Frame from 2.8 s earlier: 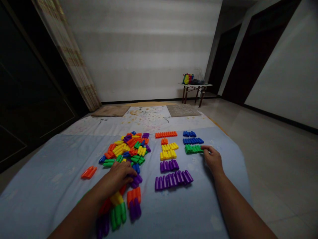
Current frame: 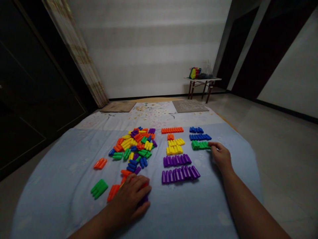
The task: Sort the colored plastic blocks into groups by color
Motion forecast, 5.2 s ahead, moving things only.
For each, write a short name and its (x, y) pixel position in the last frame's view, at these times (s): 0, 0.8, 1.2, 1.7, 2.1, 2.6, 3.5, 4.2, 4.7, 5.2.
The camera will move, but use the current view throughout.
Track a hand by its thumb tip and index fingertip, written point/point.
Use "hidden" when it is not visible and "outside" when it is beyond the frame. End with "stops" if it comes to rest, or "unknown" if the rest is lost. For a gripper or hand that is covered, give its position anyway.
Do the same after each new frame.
blue plastic block: (144, 163) (144, 163) (144, 163) (144, 163) (144, 163) (144, 163) (144, 163) (144, 163) (144, 163) (153, 161)
purple plastic block: (144, 199) (117, 197) (122, 177) (122, 169) stops
green three-peg block: (99, 189) (99, 189) (99, 189) (102, 177) (110, 174) (101, 176) (112, 171) stops
orange three-peg block: (100, 164) (100, 164) (100, 164) (106, 162) (111, 160) (104, 162) (114, 160) (108, 158) stops
left hand: (146, 203)/(153, 190) (125, 193)/(132, 174) (129, 175)/(130, 158) (105, 152)/(105, 145) (106, 149)/(110, 146) (91, 154)/(99, 149) (111, 146)/(116, 146) (134, 155)/(134, 150) (142, 154)/(145, 147) (150, 166)/(153, 155)

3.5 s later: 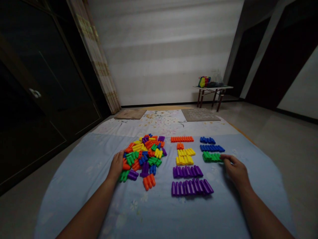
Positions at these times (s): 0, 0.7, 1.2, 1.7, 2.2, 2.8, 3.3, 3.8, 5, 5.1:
blue plastic block: (153, 170) (153, 170) (153, 170) (163, 170) (161, 170) (164, 165) (198, 139) (208, 139) (204, 137) (205, 137)
left hand: (125, 151)/(128, 151) (144, 162)/(145, 156) (153, 161)/(155, 155) (160, 174)/(163, 163) (158, 174)/(160, 164) (164, 172)/(162, 161) (200, 142)/(197, 138) (212, 144)/(208, 138) (204, 137)/(200, 136) (205, 137)/(201, 136)
right hand: (225, 160)/(221, 157) (225, 159)/(221, 156) (225, 159)/(220, 156) (225, 158)/(220, 156) (226, 158)/(220, 155) (231, 156)/(225, 153) (232, 155)/(227, 152) (234, 155)/(229, 152) (232, 155)/(226, 152) (232, 154)/(226, 152)

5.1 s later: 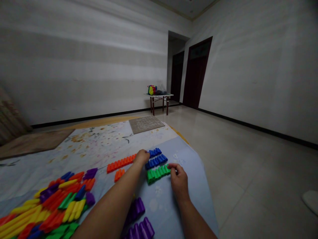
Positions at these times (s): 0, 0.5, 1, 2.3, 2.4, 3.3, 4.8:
green plastic block: (65, 232) (65, 232) (65, 232) (64, 238) (65, 238) (153, 171) (152, 177)
left hand: (151, 153)/(148, 152) (109, 165)/(112, 161) outside/(58, 237) outside outside (155, 178)/(154, 166) (68, 217)/(77, 202)

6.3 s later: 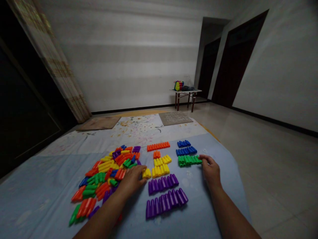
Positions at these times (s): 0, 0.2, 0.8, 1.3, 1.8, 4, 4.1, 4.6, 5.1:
green plastic block: hidden hidden (131, 169) (131, 169) (131, 169) (138, 171) (136, 174) (136, 177) (139, 169)
left hand: (145, 179)/(147, 168) (145, 179)/(146, 167) (149, 179)/(149, 167) (151, 164)/(153, 162) (152, 157)/(153, 155) (136, 170)/(136, 167) (136, 172)/(136, 167) (137, 177)/(137, 169) (139, 175)/(140, 166)

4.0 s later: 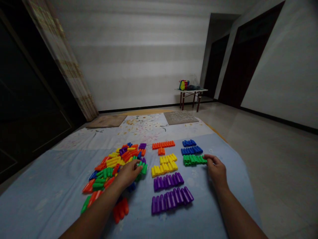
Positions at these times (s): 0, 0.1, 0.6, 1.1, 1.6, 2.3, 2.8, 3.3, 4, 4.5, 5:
green plastic block: (143, 168) (142, 171) (142, 174) (144, 166) (195, 152) (187, 156) (182, 160) stops
orange plastic block: hidden hidden hidden hidden hidden hidden (128, 169) (142, 167) (147, 164) (147, 164) (147, 160)
left hand: (141, 166)/(141, 164) (142, 168)/(142, 163) (143, 173)/(142, 165) (144, 172)/(145, 163) (197, 158)/(193, 148) (194, 160)/(190, 150) (121, 175)/(118, 167) (133, 179)/(131, 167) (114, 188)/(111, 178) (143, 168)/(142, 159) (146, 163)/(147, 155)
right hand: (208, 160)/(205, 157) (209, 159)/(205, 157) (214, 157)/(211, 154) (214, 157)/(211, 154) (216, 156)/(211, 154) (215, 158)/(212, 155) (212, 161)/(209, 158) (211, 163)/(208, 159) (211, 163)/(208, 159) (210, 161)/(207, 158) (209, 160)/(205, 158)

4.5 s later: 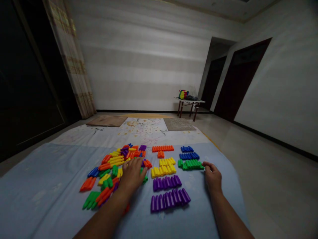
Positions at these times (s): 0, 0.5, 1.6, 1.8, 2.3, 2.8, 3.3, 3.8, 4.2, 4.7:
orange plastic block: (148, 164) (148, 161) (156, 154) stops
left hand: (145, 168)/(144, 159) (147, 164)/(147, 157) (154, 157)/(156, 153) (154, 154)/(154, 148) (142, 181)/(144, 179) (130, 178)/(132, 170) (132, 180)/(134, 174) (132, 182)/(134, 176) stops
right hand: (207, 167)/(204, 164) (206, 166)/(202, 164) (205, 165)/(202, 163) (205, 165)/(202, 163) (205, 166)/(202, 164) (205, 167)/(202, 164) (205, 167)/(202, 164) (203, 167)/(201, 165) (211, 170)/(209, 168) (213, 167)/(211, 166)

